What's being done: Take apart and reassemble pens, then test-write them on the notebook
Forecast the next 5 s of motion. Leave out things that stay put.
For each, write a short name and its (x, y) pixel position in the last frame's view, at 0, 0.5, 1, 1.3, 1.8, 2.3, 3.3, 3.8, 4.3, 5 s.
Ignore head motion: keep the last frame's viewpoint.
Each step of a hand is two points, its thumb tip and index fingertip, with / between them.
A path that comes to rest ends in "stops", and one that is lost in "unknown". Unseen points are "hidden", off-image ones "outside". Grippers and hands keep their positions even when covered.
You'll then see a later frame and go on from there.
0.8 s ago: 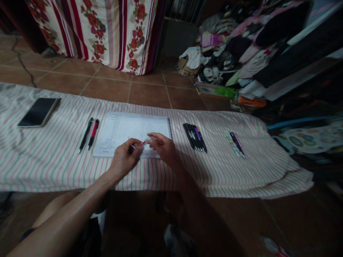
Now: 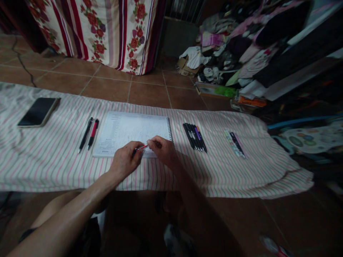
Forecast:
right hand: (148, 141)/(149, 146) (149, 142)/(147, 141) (148, 143)/(146, 139) (148, 143)/(147, 143) (149, 144)/(145, 140) (147, 143)/(146, 144) (148, 144)/(145, 141) (148, 144)/(146, 145) (146, 145)/(144, 143) (147, 142)/(144, 139)

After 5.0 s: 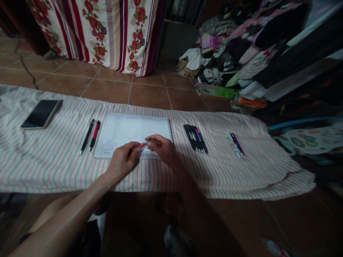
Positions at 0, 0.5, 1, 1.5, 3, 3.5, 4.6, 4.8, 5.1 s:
blue pen with red grip: (136, 149) (139, 149) (141, 152) (142, 152) (129, 219) hidden hidden hidden outside
left hand: (139, 149)/(141, 147) (146, 146)/(146, 150) (142, 145)/(148, 151) (148, 150)/(149, 153) (135, 238)/(138, 218) unknown
right hand: (147, 144)/(145, 141) (147, 143)/(145, 141) (153, 136)/(153, 140) (153, 136)/(153, 139) (155, 206)/(150, 178) unknown

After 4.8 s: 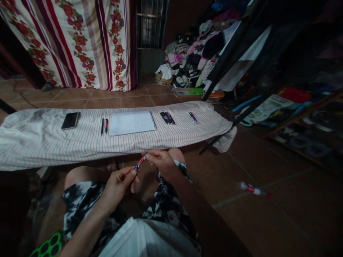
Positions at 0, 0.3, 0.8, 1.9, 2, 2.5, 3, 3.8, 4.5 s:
blue pen with red grip: (136, 168) (135, 166) (134, 164) (137, 165) (137, 166) (135, 166) (136, 167) (130, 162) (132, 156)
left hand: (141, 170)/(141, 178) (138, 169)/(139, 170) (133, 169)/(135, 164) (137, 169)/(139, 166) (138, 168)/(140, 168) (136, 170)/(139, 171) (138, 169)/(141, 171) (132, 159)/(137, 156) (131, 152)/(134, 150)
right hand: (145, 155)/(141, 154) (144, 154)/(141, 153) (144, 153)/(140, 152) (145, 152)/(143, 156) (146, 152)/(142, 154) (144, 153)/(141, 154) (144, 153)/(142, 155) (146, 151)/(146, 147) (138, 167)/(136, 156)

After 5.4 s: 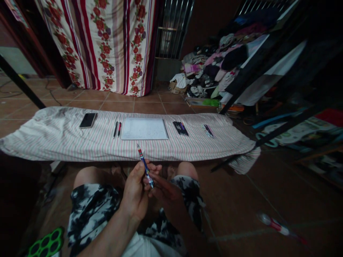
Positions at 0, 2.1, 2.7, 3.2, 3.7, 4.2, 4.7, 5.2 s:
blue pen with red grip: (146, 166) (157, 157) (168, 119) (162, 121) (170, 123) (174, 123) (155, 120) (149, 121)
left hand: (148, 161)/(149, 162) (155, 154)/(156, 157) (155, 141)/(157, 138) (147, 136)/(150, 132) (155, 140)/(156, 132) (165, 143)/(165, 135) (149, 135)/(148, 128) (144, 137)/(143, 131)
right hand: (151, 188)/(148, 175) (158, 159)/(155, 153) (165, 113)/(166, 120) (159, 115)/(156, 118) (165, 118)/(164, 120) (169, 120)/(167, 123) (150, 117)/(149, 119) (142, 119)/(142, 121)

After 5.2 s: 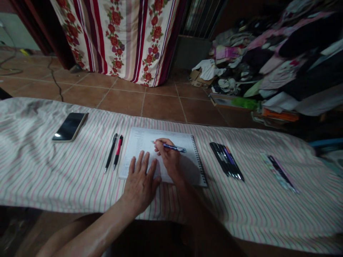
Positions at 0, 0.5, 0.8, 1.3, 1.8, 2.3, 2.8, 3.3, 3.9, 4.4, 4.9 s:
blue pen with red grip: (169, 146) (169, 148) (167, 148) (171, 146) (172, 147) (177, 149) (194, 147) (219, 157) (215, 174) (214, 178) (216, 182)
left hand: (158, 177)/(157, 161) (158, 178)/(157, 161) (158, 181)/(158, 165) (155, 176)/(158, 165) (160, 178)/(164, 163) (163, 181)/(162, 164) (171, 186)/(172, 170) (191, 200)/(195, 187) (195, 214)/(199, 198) (190, 211)/(193, 194) (197, 215)/(198, 197)
right hand: (157, 141)/(156, 142) (155, 143)/(155, 144) (152, 145)/(153, 147) (159, 141)/(159, 140) (161, 142)/(159, 141) (164, 145)/(162, 145) (181, 143)/(178, 150) (205, 155)/(203, 165) (199, 170)/(193, 174) (196, 175)/(194, 175) (199, 177)/(195, 178)

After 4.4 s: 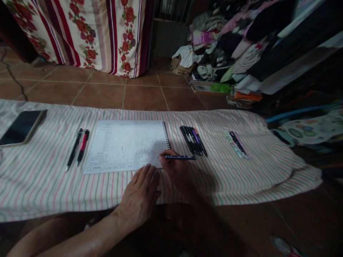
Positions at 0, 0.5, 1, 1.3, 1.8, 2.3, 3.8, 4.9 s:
left hand: (156, 190)/(160, 174) (162, 192)/(164, 176) (166, 195)/(167, 177) (166, 193)/(168, 176) stops

